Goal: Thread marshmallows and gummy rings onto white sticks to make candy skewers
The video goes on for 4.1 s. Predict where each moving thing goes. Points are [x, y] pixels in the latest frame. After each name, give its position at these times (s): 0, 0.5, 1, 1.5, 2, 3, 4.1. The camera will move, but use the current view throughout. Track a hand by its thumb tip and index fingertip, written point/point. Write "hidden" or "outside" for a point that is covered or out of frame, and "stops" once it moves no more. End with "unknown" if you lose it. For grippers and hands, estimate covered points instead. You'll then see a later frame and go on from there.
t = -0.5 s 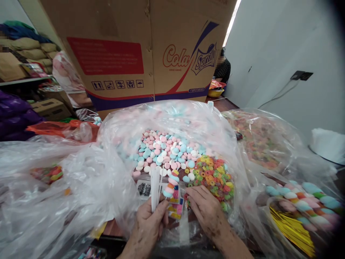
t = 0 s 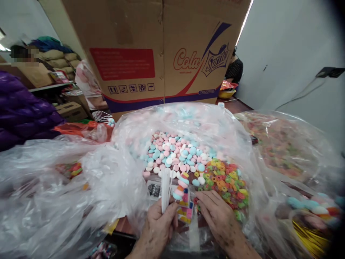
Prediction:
bundle of white sticks: [165, 190] [164, 191] [163, 190] [163, 189] [164, 190] [163, 190] [175, 192]
marshmallow and gummy skewer: [181, 188] [180, 188] [179, 188] [180, 188] [180, 187] [180, 187] [188, 190]
left hand: [178, 201]/[176, 213] [179, 201]/[177, 207] [178, 201]/[176, 211] [178, 201]/[173, 218] [177, 202]/[176, 211] [178, 202]/[173, 220] [181, 207]/[181, 216]
right hand: [203, 200]/[192, 195] [210, 196]/[203, 189] [208, 178]/[203, 181] [202, 179]/[200, 181] [203, 178]/[200, 182] [198, 186]/[190, 183] [199, 174]/[199, 170]

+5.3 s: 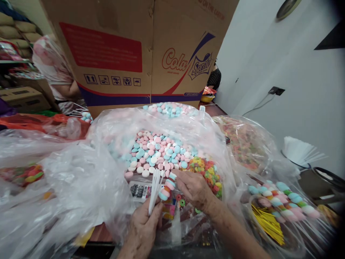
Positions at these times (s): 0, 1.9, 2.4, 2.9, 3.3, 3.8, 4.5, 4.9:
bundle of white sticks: [155, 191] hidden [153, 191] [155, 192] [152, 190] [148, 190] stops
marshmallow and gummy skewer: [168, 189] [268, 190] hidden hidden hidden hidden hidden hidden
blue marshmallow: [173, 176] [271, 179] hidden hidden hidden hidden hidden hidden
right hand: [178, 179]/[169, 173] [279, 186]/[271, 177] [221, 189]/[213, 185] [162, 195]/[161, 204] [158, 197]/[161, 206] [159, 192]/[160, 203] [196, 165]/[190, 166] [177, 174]/[174, 175]

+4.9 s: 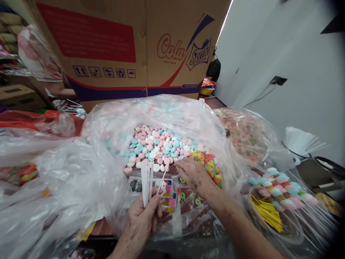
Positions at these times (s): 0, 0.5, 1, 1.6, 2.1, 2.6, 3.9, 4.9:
bundle of white sticks: [147, 183] [146, 184] [146, 184] [147, 184] [147, 184] [147, 184] [148, 185] [160, 184]
white skewer stick: [162, 181] [162, 178] [162, 178] [161, 181] [161, 181] [161, 181] [162, 180] [171, 180]
pink marshmallow: hidden hidden hidden [172, 173] [173, 171] [173, 175] [173, 173] [180, 163]
left hand: [162, 193]/[161, 195] [161, 192]/[161, 195] [161, 191]/[161, 194] [161, 192]/[160, 195] [161, 192]/[161, 195] [160, 192]/[161, 196] [160, 192]/[161, 196] [164, 197]/[168, 201]
right hand: [178, 168]/[175, 169] [171, 171]/[167, 170] [166, 171]/[161, 169] [173, 173]/[172, 175] [175, 170]/[173, 173] [174, 174]/[174, 176] [177, 174]/[173, 177] [181, 161]/[182, 157]

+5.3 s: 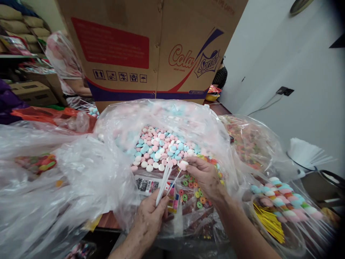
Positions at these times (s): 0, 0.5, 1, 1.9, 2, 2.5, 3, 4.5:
pink marshmallow: [183, 165] [179, 168] [168, 182] [167, 184] stops
yellow-green gummy ring: hidden hidden hidden hidden hidden hidden [181, 165] [171, 177]
left hand: [167, 195]/[170, 198] [167, 195]/[169, 199] [165, 194]/[166, 195] stops
right hand: [185, 166]/[183, 161] [182, 170]/[176, 165] [172, 183]/[162, 177] [189, 173]/[189, 177] [189, 173]/[188, 177] [182, 168]/[179, 171] [183, 167]/[181, 167] [194, 174]/[190, 177]

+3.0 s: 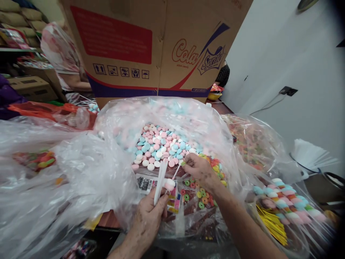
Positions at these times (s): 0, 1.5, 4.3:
yellow-green gummy ring: [183, 164] [172, 177] [168, 175]
right hand: [184, 166]/[182, 166] [196, 174]/[192, 177] [176, 164]/[175, 162]

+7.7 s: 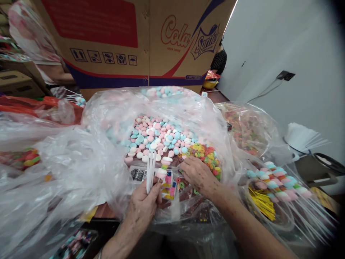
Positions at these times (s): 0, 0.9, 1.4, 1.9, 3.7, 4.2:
bundle of white sticks: [150, 173] [153, 174] [159, 174] [160, 174] hidden hidden
white skewer stick: [163, 168] [166, 170] [171, 172] [172, 172] hidden hidden
pink marshmallow: [161, 173] [163, 175] [168, 177] [169, 177] hidden hidden
yellow-green gummy ring: [164, 167] [167, 168] [171, 172] [172, 172] hidden hidden
pale pink marshmallow: [167, 161] [170, 163] [175, 166] [176, 166] hidden hidden
green gummy ring: hidden [183, 179] [182, 156] [179, 159] hidden hidden
left hand: [161, 183]/[159, 184] [163, 183]/[164, 184] [164, 185]/[167, 188] [164, 186]/[168, 188] unknown
right hand: [184, 170]/[183, 174] [186, 180]/[182, 181] [181, 157]/[184, 154] [180, 161]/[180, 156] [176, 163]/[171, 160] [178, 155]/[175, 153]

